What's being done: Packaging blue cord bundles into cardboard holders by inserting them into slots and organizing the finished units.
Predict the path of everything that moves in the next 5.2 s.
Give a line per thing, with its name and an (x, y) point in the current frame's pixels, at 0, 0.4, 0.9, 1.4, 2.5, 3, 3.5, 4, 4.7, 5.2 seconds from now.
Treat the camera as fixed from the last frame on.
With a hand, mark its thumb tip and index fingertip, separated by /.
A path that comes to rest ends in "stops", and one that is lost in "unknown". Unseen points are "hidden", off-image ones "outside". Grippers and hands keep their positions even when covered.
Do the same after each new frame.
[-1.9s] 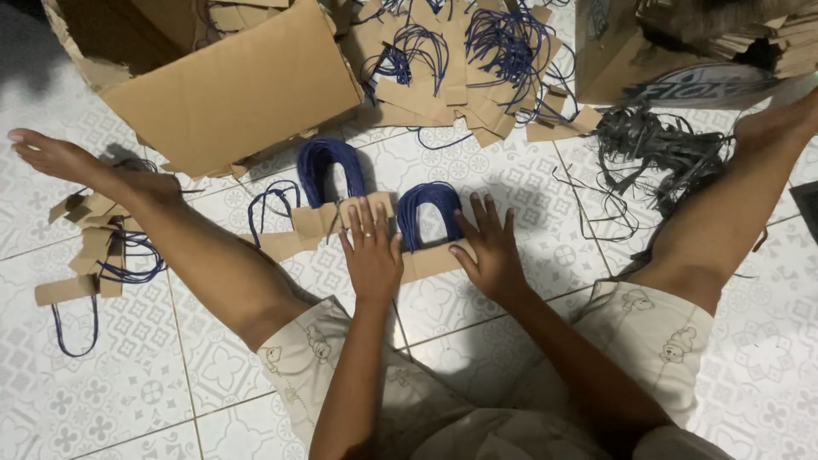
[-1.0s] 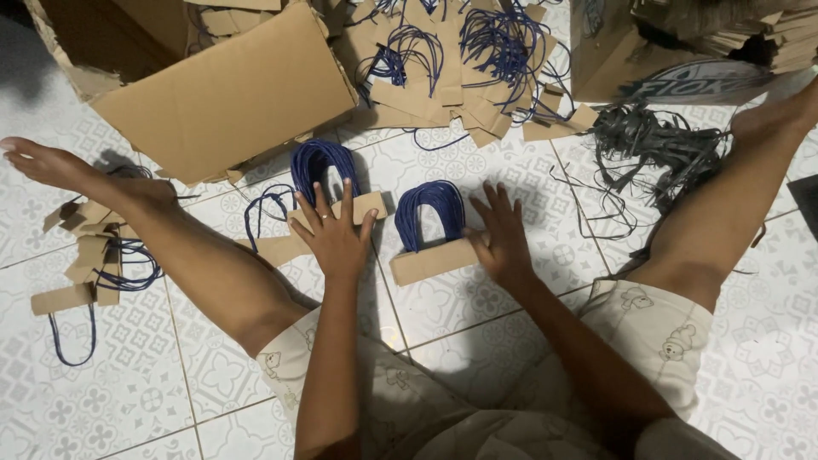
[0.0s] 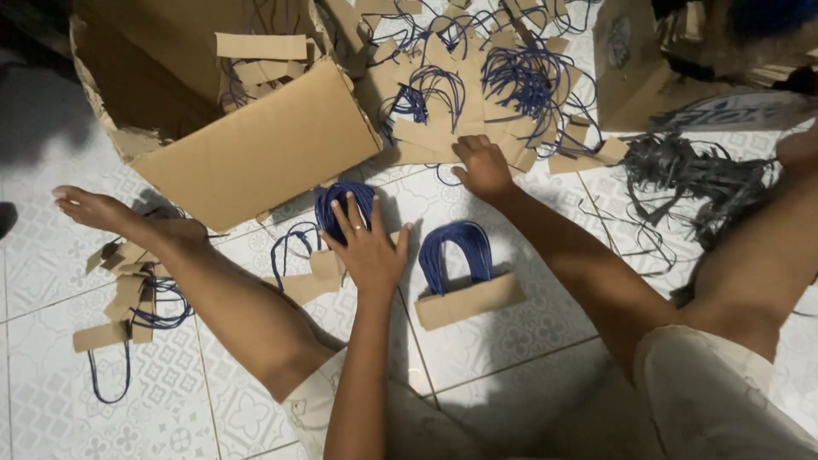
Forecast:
small bunch of blue cord handles: hidden (456, 122) (452, 129) (561, 126) (472, 287) (473, 300) (463, 307) (458, 309) (462, 326) (468, 319)
left hand: (408, 227)/(377, 201) (409, 229)/(383, 202) (408, 228)/(381, 203) (422, 236)/(394, 207) (473, 323)/(462, 292) (434, 312)/(456, 319) (424, 340)/(441, 302) (410, 343)/(412, 277) (404, 318)/(444, 280) (442, 403)/(446, 290)
right hand: (455, 170)/(451, 148) (441, 171)/(442, 131) (453, 147)/(444, 137) (545, 160)/(550, 146) (523, 277)/(529, 243) (504, 302)/(525, 249) (498, 307)/(507, 249) (481, 330)/(504, 261) (476, 353)/(467, 314) (473, 349)/(481, 311)

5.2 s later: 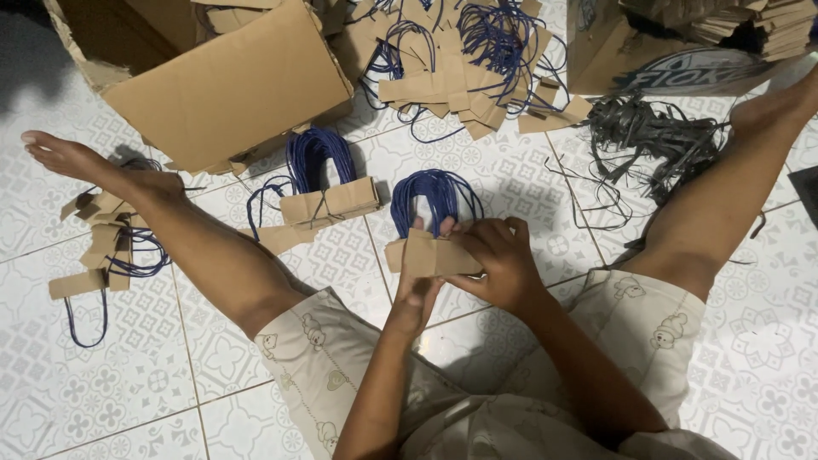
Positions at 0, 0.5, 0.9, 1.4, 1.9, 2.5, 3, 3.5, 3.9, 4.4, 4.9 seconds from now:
small bunch of blue cord handles: (437, 243) (427, 256) (424, 266) (417, 262) (424, 271) (418, 285) (413, 283) (417, 292) (417, 300) (421, 270) (430, 249)
left hand: (410, 305)/(418, 220) (363, 268)/(400, 260) (344, 269)/(387, 273) (362, 247)/(383, 244) (389, 247)/(405, 250) (386, 261)/(399, 265) (371, 259)/(384, 264) (383, 262)/(397, 267) (387, 268)/(402, 275) (369, 261)/(388, 262) (402, 261)/(377, 232)
right hand: (442, 274)/(449, 237) (444, 274)/(424, 241) (476, 221)/(483, 184) (471, 232)/(460, 212) (479, 221)/(467, 214) (470, 242)/(461, 237) (470, 248)/(458, 238) (458, 253)/(457, 218) (462, 257)/(448, 263) (470, 251)/(465, 241) (468, 261)/(467, 244)

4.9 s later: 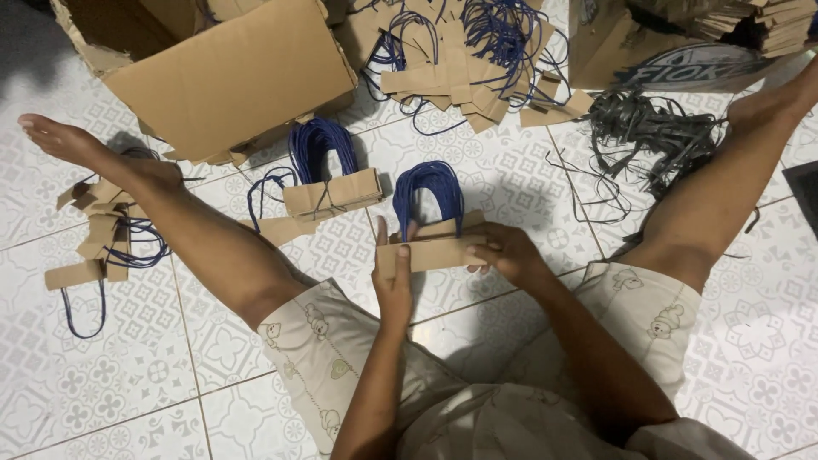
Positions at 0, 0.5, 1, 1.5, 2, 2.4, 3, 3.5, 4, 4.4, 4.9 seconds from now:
stack of blue cord handles with cardboard strips: (429, 210) (429, 210) (428, 208) (429, 207) (429, 212) (429, 207) (435, 211) (430, 209) (429, 197) (432, 188) (437, 187)
left hand: (405, 249)/(380, 220) (427, 239)/(409, 221) (445, 250)/(433, 214) (446, 245)/(438, 214) (443, 250)/(436, 218) (454, 255)/(438, 215) (375, 215)/(393, 224) (375, 215)/(392, 223) (380, 203)/(380, 209) (383, 199)/(388, 204) (391, 221)/(397, 210)
right hand: (469, 250)/(468, 234) (473, 223)/(465, 211) (470, 237)/(464, 206) (474, 245)/(463, 207) (476, 237)/(465, 214) (447, 258)/(461, 195) (494, 173)/(484, 199) (480, 180)/(477, 198) (470, 162)/(472, 188) (474, 146)/(476, 170) (677, 129)/(644, 133)

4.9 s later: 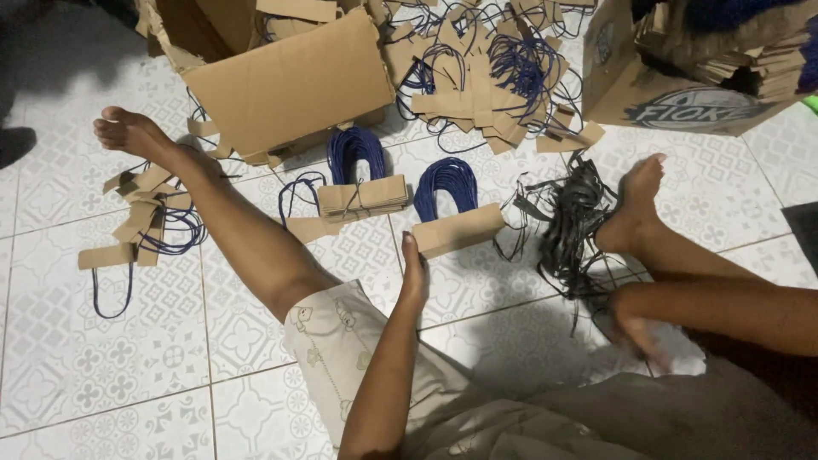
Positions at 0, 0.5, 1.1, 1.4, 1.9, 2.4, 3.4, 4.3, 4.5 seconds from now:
stack of blue cord handles with cardboard strips: (451, 210) (449, 207) (445, 214) (447, 210) (440, 193) (444, 176) stops
small bunch of blue cord handles: (454, 89) (454, 89) (454, 89) (454, 89) (454, 89) (444, 84) (468, 61) (472, 71) (467, 70)
tangle of black tying strips: (571, 226) (581, 215) (572, 228) (576, 226) (574, 203) stops
right hand: (676, 170)/(645, 173) (593, 143)/(589, 146) (531, 206)/(543, 205) (510, 213)/(517, 212) (482, 124)/(487, 118) (470, 132)/(479, 133) (493, 113)/(521, 83) (479, 103)/(479, 104) (456, 117)/(464, 94)

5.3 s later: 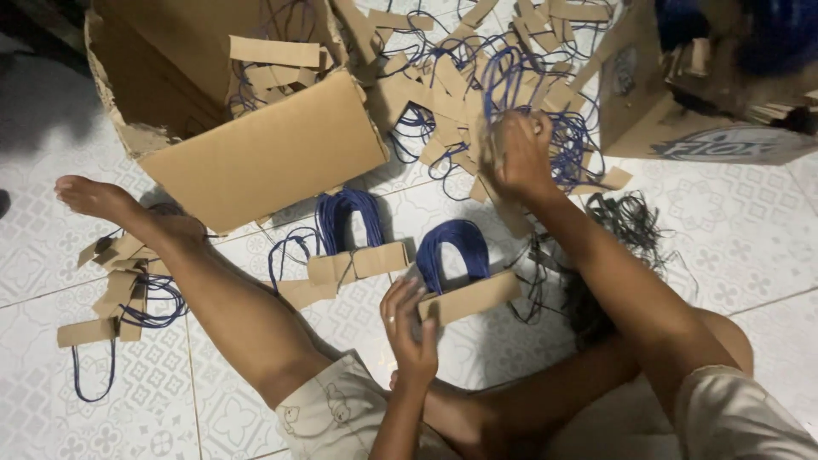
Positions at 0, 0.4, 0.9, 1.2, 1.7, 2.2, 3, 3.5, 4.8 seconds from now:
small bunch of blue cord handles: (507, 121) (461, 186) (453, 257) (436, 273) (446, 288) (444, 287) (453, 307) (456, 293) (413, 320)
left hand: (432, 313)/(427, 285) (478, 199)/(443, 192) (432, 259)/(438, 246) (445, 280)/(423, 260) (428, 299)/(430, 270) (419, 301)/(411, 285) (404, 297)/(430, 307) (407, 297)/(420, 291) (444, 302)/(415, 275)
right hand: (483, 148)/(489, 123) (462, 209)/(456, 183) (490, 270)/(504, 212) (468, 317)/(476, 250) (475, 313)/(472, 271) (496, 284)/(501, 238) (485, 308)/(475, 299) (498, 285)/(489, 287) (450, 366)/(442, 341)

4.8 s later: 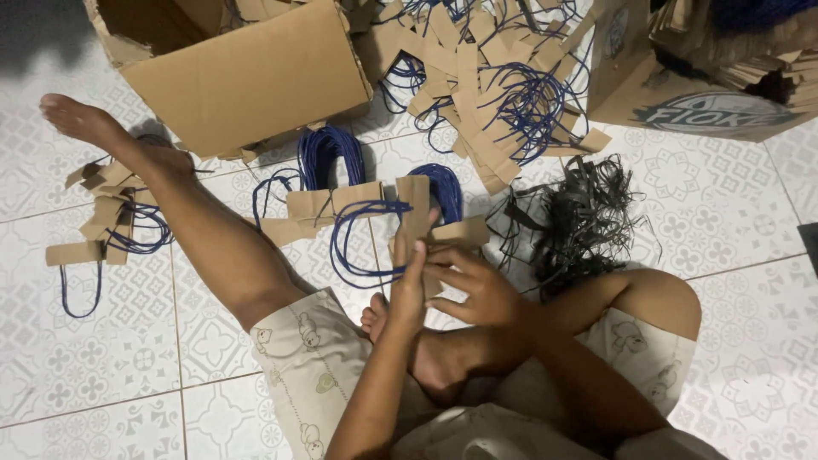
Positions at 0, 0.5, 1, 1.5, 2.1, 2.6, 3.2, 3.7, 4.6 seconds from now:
small bunch of blue cord handles: (394, 240) (423, 246) (439, 231) (448, 226) (460, 253) (462, 255) (460, 261) (460, 260) (466, 229)
left hand: (426, 230)/(401, 211) (438, 271)/(439, 237) (432, 263)/(428, 236) (441, 259)/(440, 236) (421, 288)/(415, 234) (377, 250)/(413, 242) (410, 234)/(400, 224) (405, 230)/(411, 212) (412, 237)/(391, 211)
right hand: (427, 293)/(421, 269) (464, 238)/(473, 189) (462, 245)/(474, 226) (484, 226)/(475, 219) (495, 231)/(482, 220) (496, 232)/(485, 224) (485, 236)/(481, 231) (480, 236)/(478, 244) (498, 212)/(493, 221)

